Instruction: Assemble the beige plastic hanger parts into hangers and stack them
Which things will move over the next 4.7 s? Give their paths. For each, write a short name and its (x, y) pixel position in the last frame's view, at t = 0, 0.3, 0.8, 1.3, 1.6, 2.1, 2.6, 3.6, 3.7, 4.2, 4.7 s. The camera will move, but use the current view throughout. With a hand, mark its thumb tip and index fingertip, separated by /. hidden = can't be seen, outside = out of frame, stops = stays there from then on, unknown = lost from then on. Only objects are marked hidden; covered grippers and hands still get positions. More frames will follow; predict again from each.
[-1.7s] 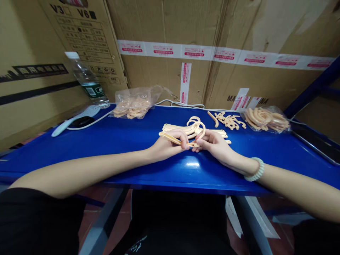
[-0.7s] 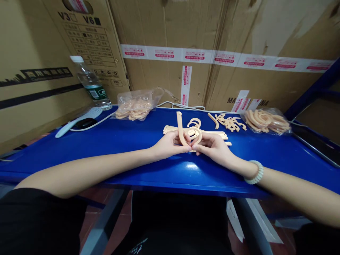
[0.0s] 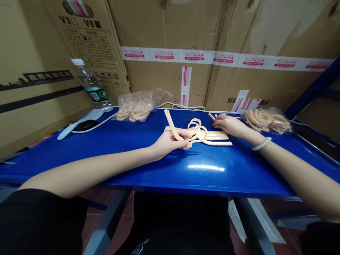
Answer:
beige plastic hanger with hook: (181, 138) (179, 138) (175, 137) (174, 137) (174, 137) (175, 139) (180, 143) (188, 127) (190, 122) (197, 140) (196, 139)
beige plastic hanger arm: (212, 117) (213, 111) (208, 107) (221, 117) (213, 127) (210, 133) (210, 136) (214, 125) (212, 128) (213, 146) hidden
left hand: (192, 143)/(191, 139) (193, 144)/(193, 138) (192, 144)/(190, 140) (193, 144)/(186, 143) (194, 148)/(188, 145) (193, 151)/(190, 147) (194, 154)/(190, 149) (184, 126)/(175, 125) (177, 120)/(171, 119) (172, 139)/(171, 136) (189, 153)/(192, 136)
right hand: (216, 126)/(212, 129) (218, 114)/(216, 115) (220, 113)/(219, 113) (206, 130)/(207, 128) (199, 142)/(199, 137) (197, 147)/(197, 142) (197, 151)/(196, 146) (215, 125)/(219, 121) (217, 130)/(221, 126) (226, 149)/(229, 145) (198, 151)/(201, 132)

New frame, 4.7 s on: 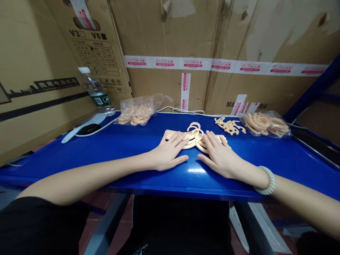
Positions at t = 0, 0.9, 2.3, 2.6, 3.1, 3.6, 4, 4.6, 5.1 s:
beige plastic hanger with hook: (194, 142) (191, 127) stops
stack of beige plastic hangers: (195, 136) (191, 119) (190, 122) stops
left hand: (188, 157)/(191, 139) (178, 176)/(198, 167) unknown
right hand: (197, 155)/(200, 135) (198, 134)/(197, 123) (208, 141)/(202, 137) (208, 139)/(204, 134) (208, 137)/(206, 137) (209, 134)/(207, 136) (214, 131)/(211, 131) (227, 126)/(225, 124) (220, 128)/(215, 125)

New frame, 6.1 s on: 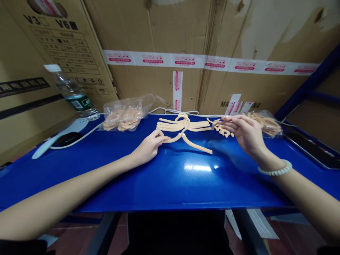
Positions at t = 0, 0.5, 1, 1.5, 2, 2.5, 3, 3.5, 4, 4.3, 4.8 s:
beige plastic hanger with hook: (182, 135) (180, 130) (179, 131) (179, 133) (180, 133) (181, 135) (182, 127) (182, 139) (185, 138) stops
small beige hanger end piece: (223, 120) (223, 123) (224, 132) (221, 131) (221, 131) (224, 130) (228, 127) (228, 140) (226, 145) stops
right hand: (230, 119)/(228, 120) (219, 131)/(225, 121) (214, 136)/(218, 137) (214, 135)/(215, 138) (212, 138)/(215, 139) (210, 140)/(215, 141) (213, 132)/(218, 134) (230, 142)/(228, 140) (227, 144)/(230, 144) stops

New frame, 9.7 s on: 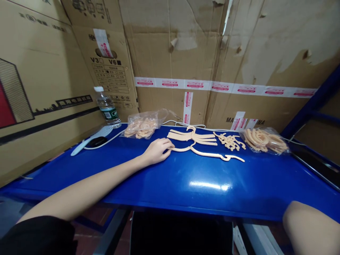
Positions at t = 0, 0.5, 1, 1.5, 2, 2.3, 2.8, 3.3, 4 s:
beige plastic hanger with hook: hidden (192, 139) (192, 139) (190, 139) (190, 147) (190, 147) (189, 147) stops
small beige hanger end piece: hidden hidden hidden hidden hidden (225, 141) (226, 143) (229, 136) (228, 132)
left hand: (170, 149)/(174, 149) (177, 142)/(179, 138) (181, 139)/(182, 139) (178, 144)/(177, 142) (177, 153)/(178, 149) stops

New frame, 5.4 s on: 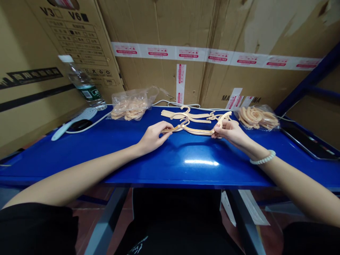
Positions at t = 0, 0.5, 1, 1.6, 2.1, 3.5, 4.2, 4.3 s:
small beige hanger end piece: (222, 121) (224, 119) (223, 120) (220, 121) (223, 119) (224, 135) stops
right hand: (211, 129)/(216, 130) (212, 127)/(216, 129) (214, 127)/(218, 128) (211, 129)/(217, 130) (210, 126)/(217, 128) (224, 138)/(224, 137) (214, 140)/(213, 135) (214, 140)/(215, 136)

